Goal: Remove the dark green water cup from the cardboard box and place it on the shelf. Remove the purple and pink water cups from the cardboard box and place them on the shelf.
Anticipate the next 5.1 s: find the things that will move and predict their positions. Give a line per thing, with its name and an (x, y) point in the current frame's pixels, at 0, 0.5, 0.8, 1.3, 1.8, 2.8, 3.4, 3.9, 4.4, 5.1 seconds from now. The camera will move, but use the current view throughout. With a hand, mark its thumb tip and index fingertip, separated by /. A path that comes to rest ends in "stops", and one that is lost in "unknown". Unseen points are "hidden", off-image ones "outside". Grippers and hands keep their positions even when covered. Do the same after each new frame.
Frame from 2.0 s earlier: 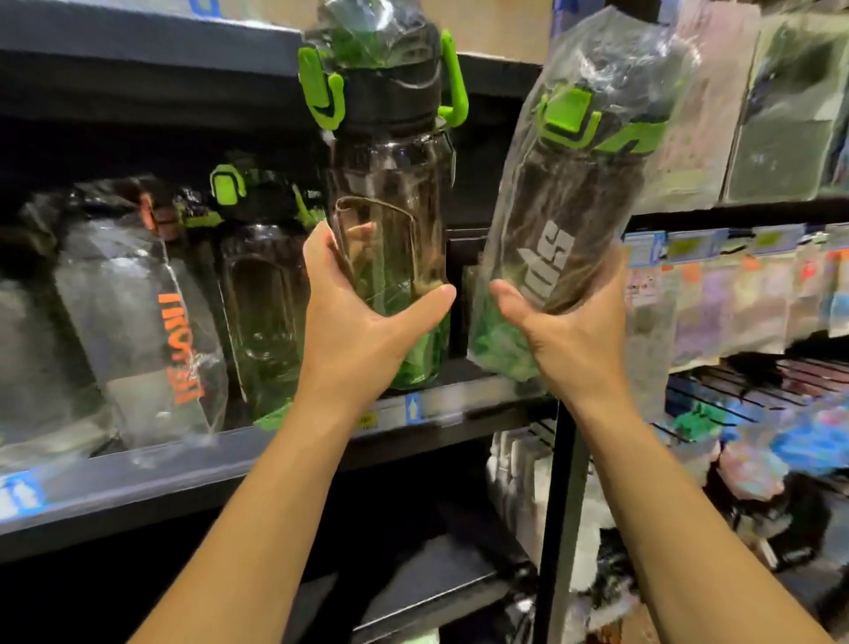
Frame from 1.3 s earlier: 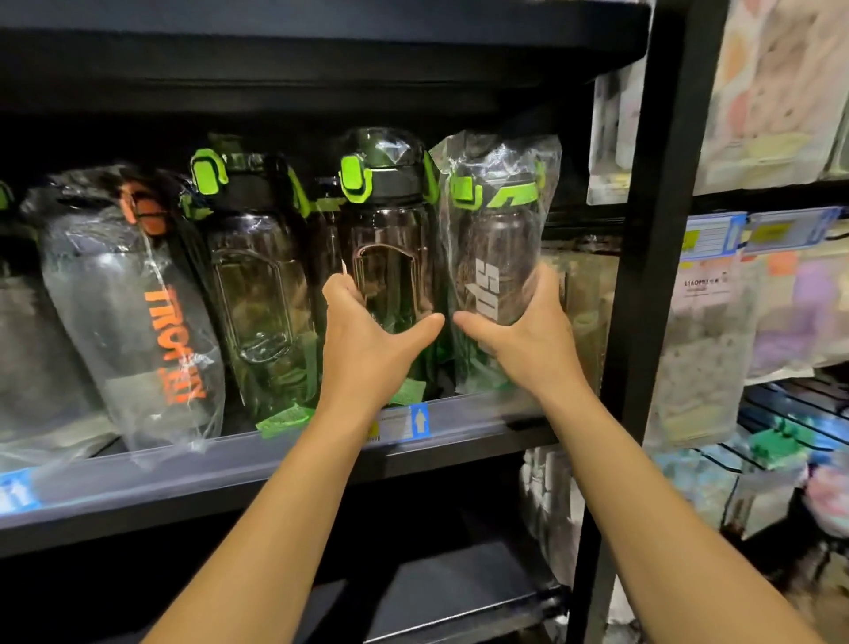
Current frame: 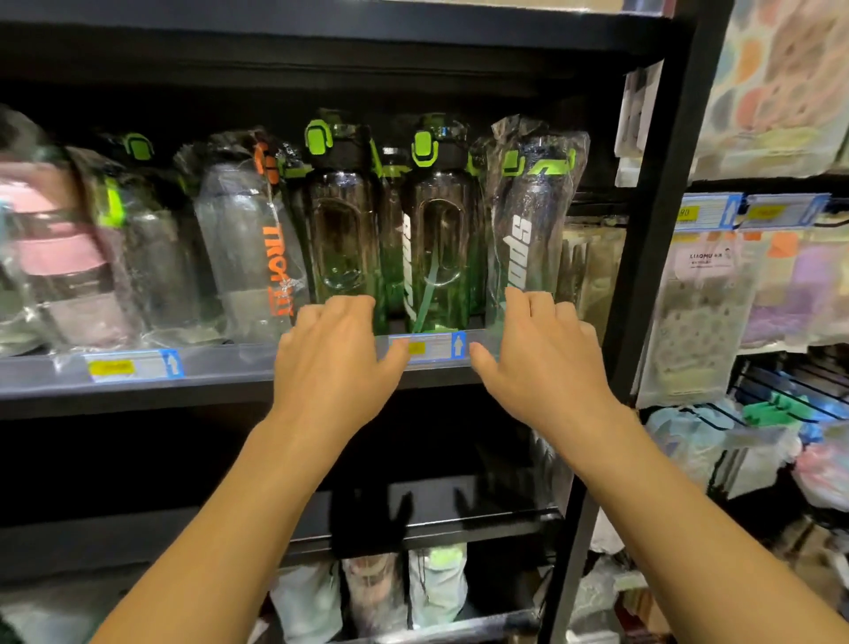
left hand: (404, 337)/(369, 307) outside outside outside outside outside outside outside outside outside
right hand: (472, 343)/(510, 302) (92, 617)/(191, 502) outside outside outside outside outside outside outside outside

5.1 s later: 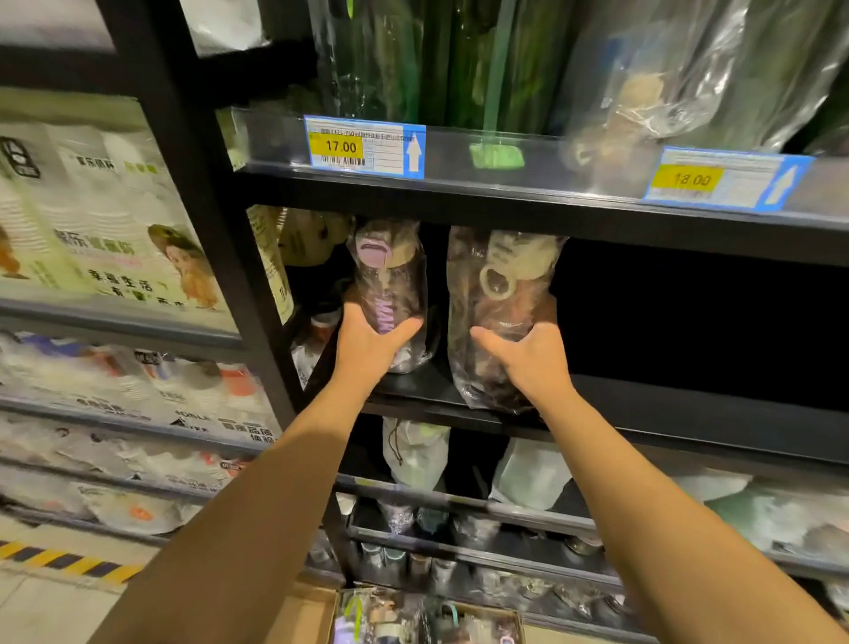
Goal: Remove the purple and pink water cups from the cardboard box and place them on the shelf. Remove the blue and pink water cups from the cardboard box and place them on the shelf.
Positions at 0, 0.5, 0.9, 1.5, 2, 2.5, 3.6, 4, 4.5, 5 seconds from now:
clear bottle with purple and cream lid: (390, 292) (416, 266) (419, 262) stops
clear pinkish bottle with cream ring lid: (501, 312) (502, 286) (496, 279) (507, 273) stops
blue bottle with white label and red sticker: outside outside outside outside outside outside outside outside (393, 643) (419, 568)
left hand: (419, 322)/(382, 307) (435, 290)/(390, 254) (443, 269)/(408, 240) (421, 303)/(394, 276) (389, 439)/(373, 402) (352, 629)/(341, 583) outside outside outside/(390, 623) (463, 619)/(399, 515)
right hand: (473, 332)/(497, 347) (480, 291)/(525, 264) (484, 279)/(491, 268) (495, 296)/(545, 275) (457, 448)/(497, 407) outside/(456, 594) outside outside outside outside/(615, 583)

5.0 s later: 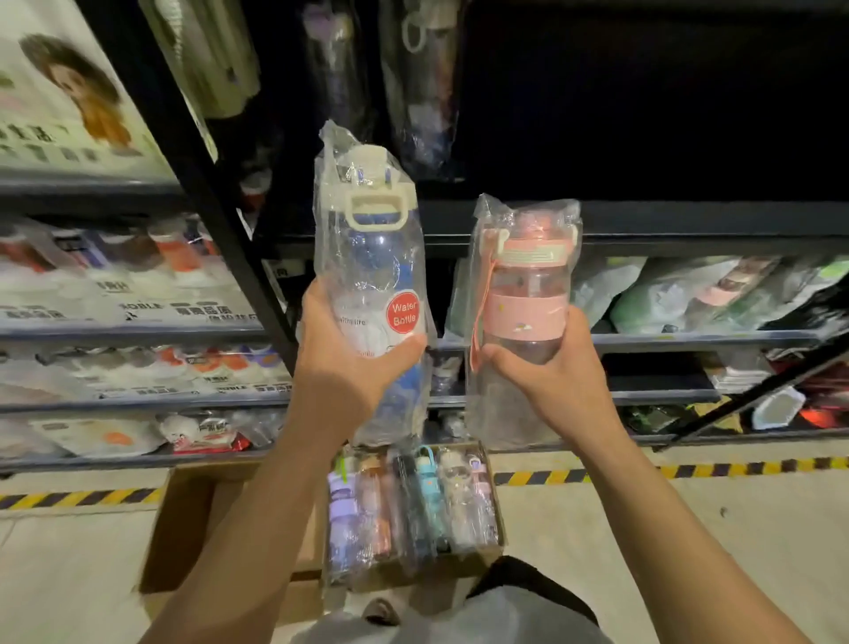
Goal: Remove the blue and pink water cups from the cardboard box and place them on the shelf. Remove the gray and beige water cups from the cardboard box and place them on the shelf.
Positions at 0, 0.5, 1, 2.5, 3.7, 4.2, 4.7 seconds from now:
blue bottle with white label and red sticker: (375, 292) (600, 106) (635, 79) (542, 93) (540, 70) stops
clear bottle with pink lid and band: (523, 325) (723, 152) (689, 113) (599, 102) (602, 81) stops
left hand: (419, 347)/(356, 280) (552, 190)/(469, 146) (577, 151)/(536, 116) (522, 132)/(480, 101) (452, 294)/(425, 278) (374, 476)/(358, 455) (425, 504)/(396, 490)
right hand: (485, 351)/(531, 307) (645, 192)/(672, 168) (619, 159)/(654, 142) (561, 130)/(594, 96) (514, 289)/(544, 249) (434, 459)/(457, 428) (445, 500)/(468, 481)

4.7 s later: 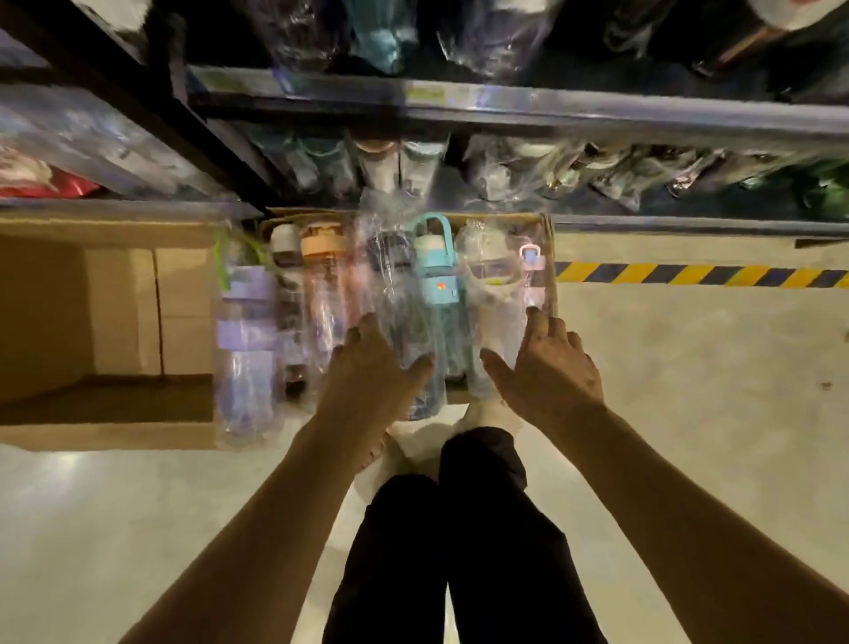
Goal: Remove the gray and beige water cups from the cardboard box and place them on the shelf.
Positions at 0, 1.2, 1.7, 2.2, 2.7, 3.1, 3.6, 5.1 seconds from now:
gray bottle in plastic bag: (402, 319) (400, 323) (392, 317) (370, 295) hidden hidden hidden hidden
beige bottle with strap in plastic bag: (492, 305) (488, 306) (482, 302) (536, 285) hidden hidden hidden hidden
left hand: (435, 351)/(372, 311) (441, 351)/(389, 313) (431, 343)/(377, 306) (425, 345)/(350, 274) unknown
right hand: (478, 344)/(529, 303) (469, 312)/(497, 297) (455, 327)/(501, 298) (496, 343)/(554, 275) unknown

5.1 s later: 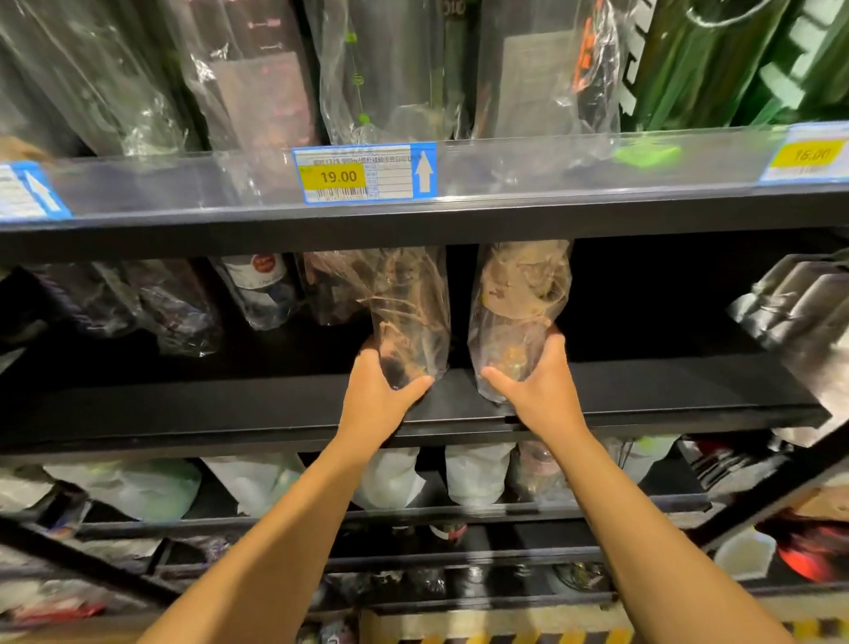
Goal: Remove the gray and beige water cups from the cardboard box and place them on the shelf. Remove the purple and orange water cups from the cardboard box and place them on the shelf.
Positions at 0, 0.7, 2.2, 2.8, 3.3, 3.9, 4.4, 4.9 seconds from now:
gray bottle in plastic bag: (409, 312) (426, 289) (424, 274) (424, 274) hidden hidden hidden hidden
beige bottle with strap in plastic bag: (517, 315) (503, 298) (502, 278) (502, 278) hidden hidden hidden hidden
left hand: (431, 381)/(396, 362) (443, 314)/(402, 282) (374, 400)/(357, 378) outside outside outside outside outside
right hand: (484, 370)/(526, 347) (481, 312)/(520, 274) (456, 394)/(497, 368) (49, 639)/(123, 574) outside outside outside outside

